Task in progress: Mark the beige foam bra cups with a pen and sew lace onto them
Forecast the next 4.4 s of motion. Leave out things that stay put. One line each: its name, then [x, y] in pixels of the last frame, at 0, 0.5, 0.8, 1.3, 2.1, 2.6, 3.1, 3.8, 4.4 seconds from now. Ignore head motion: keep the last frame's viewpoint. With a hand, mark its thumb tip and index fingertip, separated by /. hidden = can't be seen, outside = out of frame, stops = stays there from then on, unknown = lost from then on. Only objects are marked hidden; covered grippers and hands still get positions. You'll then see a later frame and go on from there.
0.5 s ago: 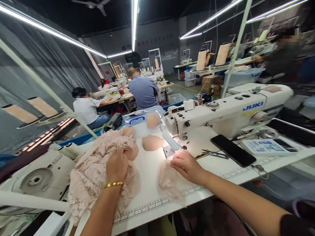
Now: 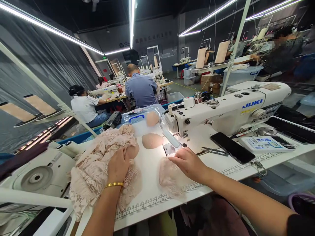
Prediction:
beige lace piece: [171, 177] [171, 172] [174, 180] [166, 155] [153, 156] [153, 156] [157, 149] [171, 155] [156, 161]
beige foam bra cup: hidden [152, 163] [162, 171] [160, 152] [168, 151] [170, 151] [170, 151] [175, 154] [165, 158]
left hand: [125, 152]/[124, 150] [146, 155]/[147, 154] [162, 162]/[163, 155] [153, 154]/[150, 159] [171, 157]/[170, 162] [173, 157]/[175, 158] [174, 153]/[176, 154] [172, 149]/[173, 151] [178, 177]/[179, 167]
right hand: [176, 159]/[171, 163] [172, 149]/[172, 156] [169, 162]/[169, 160] [176, 154]/[170, 156] [181, 155]/[178, 160] [182, 156]/[179, 161] [184, 152]/[183, 156] [184, 150]/[184, 153] [171, 158]/[170, 150]

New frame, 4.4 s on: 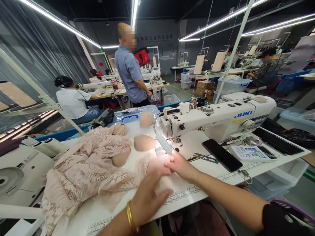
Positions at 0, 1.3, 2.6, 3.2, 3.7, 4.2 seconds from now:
beige lace piece: [147, 167] [166, 185] [177, 193] [170, 184] stops
beige foam bra cup: [157, 164] [164, 182] [175, 179] [171, 169] stops
left hand: [168, 185]/[171, 174] [155, 169]/[156, 168] [175, 207]/[171, 194] [163, 178]/[165, 183] [163, 172]/[165, 176] [161, 171]/[164, 175]
right hand: [163, 164]/[162, 155] [176, 181]/[174, 166] [177, 169]/[175, 176] [176, 157]/[175, 162] [177, 152]/[173, 157] [179, 153]/[173, 156]

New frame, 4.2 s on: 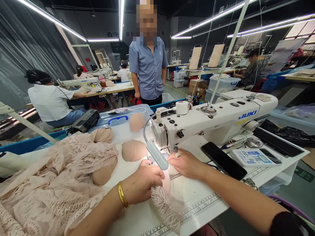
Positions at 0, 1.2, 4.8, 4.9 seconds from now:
beige lace piece: [166, 202] [165, 184] [166, 170] [166, 170]
beige foam bra cup: [166, 182] [164, 175] [166, 172] [166, 173]
left hand: [156, 189]/[159, 195] [149, 174]/[151, 180] [154, 173]/[160, 173] [155, 173]/[161, 172]
right hand: [175, 162]/[169, 166] [174, 174]/[179, 181] [177, 162]/[166, 160] [177, 160]/[168, 160]

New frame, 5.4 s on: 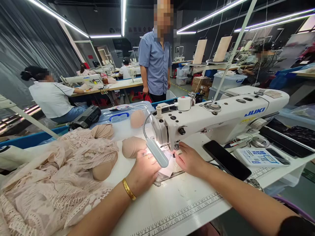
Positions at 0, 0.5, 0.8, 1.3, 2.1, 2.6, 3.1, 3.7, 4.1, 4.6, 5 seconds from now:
beige lace piece: [166, 167] [166, 166] [162, 164] [159, 161] [145, 154] [145, 154] [145, 154] [145, 154] [145, 154] hidden hidden
beige lace piece: hidden hidden hidden hidden [106, 218] [104, 204] [151, 215] [154, 229] [152, 207] [154, 208] [164, 218]
beige foam bra cup: hidden hidden hidden hidden hidden hidden [129, 154] [129, 154] [133, 150] [128, 183] [152, 216]
left hand: [155, 168]/[164, 167] [155, 168]/[163, 166] [162, 175]/[165, 179] [161, 170]/[164, 171] [137, 234]/[144, 220] [81, 222]/[93, 210] [134, 207]/[137, 190] [143, 207]/[134, 221] [131, 153]/[132, 141] [122, 170]/[119, 171] [150, 205]/[146, 199]
right hand: [179, 155]/[171, 156] [178, 155]/[171, 157] [178, 165]/[175, 172] [176, 163]/[175, 169] [174, 164]/[171, 170] [166, 185]/[161, 190] [162, 187]/[162, 185] [157, 194]/[160, 196] [157, 171]/[155, 167] [160, 167]/[158, 166] [160, 191]/[154, 178]

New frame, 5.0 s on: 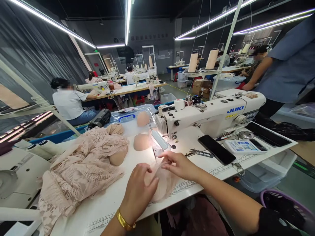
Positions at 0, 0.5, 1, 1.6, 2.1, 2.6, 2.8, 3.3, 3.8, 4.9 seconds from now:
beige lace piece: [165, 184] [133, 153] [148, 150] [148, 150] [141, 150] [141, 149] [141, 149] [141, 149] [139, 149] [157, 180]
beige foam bra cup: [157, 173] [142, 156] [159, 151] [161, 151] [162, 152] [162, 152] [161, 152] [162, 152] [160, 151] [154, 176]
left hand: [155, 176]/[152, 173] [134, 161]/[137, 162] [158, 157]/[158, 164] [163, 158]/[165, 158] [162, 153]/[162, 155] [161, 151]/[160, 155] [162, 150]/[159, 155] [162, 150]/[161, 153] [157, 147]/[158, 151] [150, 177]/[152, 164]
right hand: [162, 167]/[158, 159] [158, 159]/[153, 159] [170, 155]/[167, 160] [172, 155]/[167, 159] [172, 153]/[169, 156] [171, 152]/[171, 156] [173, 152]/[170, 155] [173, 152]/[171, 156] [172, 152]/[170, 156] [169, 171]/[165, 159]

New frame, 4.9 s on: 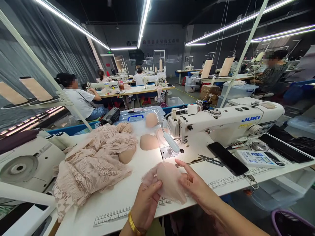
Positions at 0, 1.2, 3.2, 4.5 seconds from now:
beige lace piece: [167, 181] [188, 186] [178, 171] [176, 163]
beige foam bra cup: [168, 176] [180, 175] [177, 161] [175, 155]
left hand: [161, 177]/[162, 165] [179, 200]/[173, 204] [169, 161]/[169, 165] [165, 159]/[168, 159]
right hand: [181, 174]/[174, 161] [182, 168]/[174, 164] [185, 153]/[178, 156] [185, 149]/[180, 150]

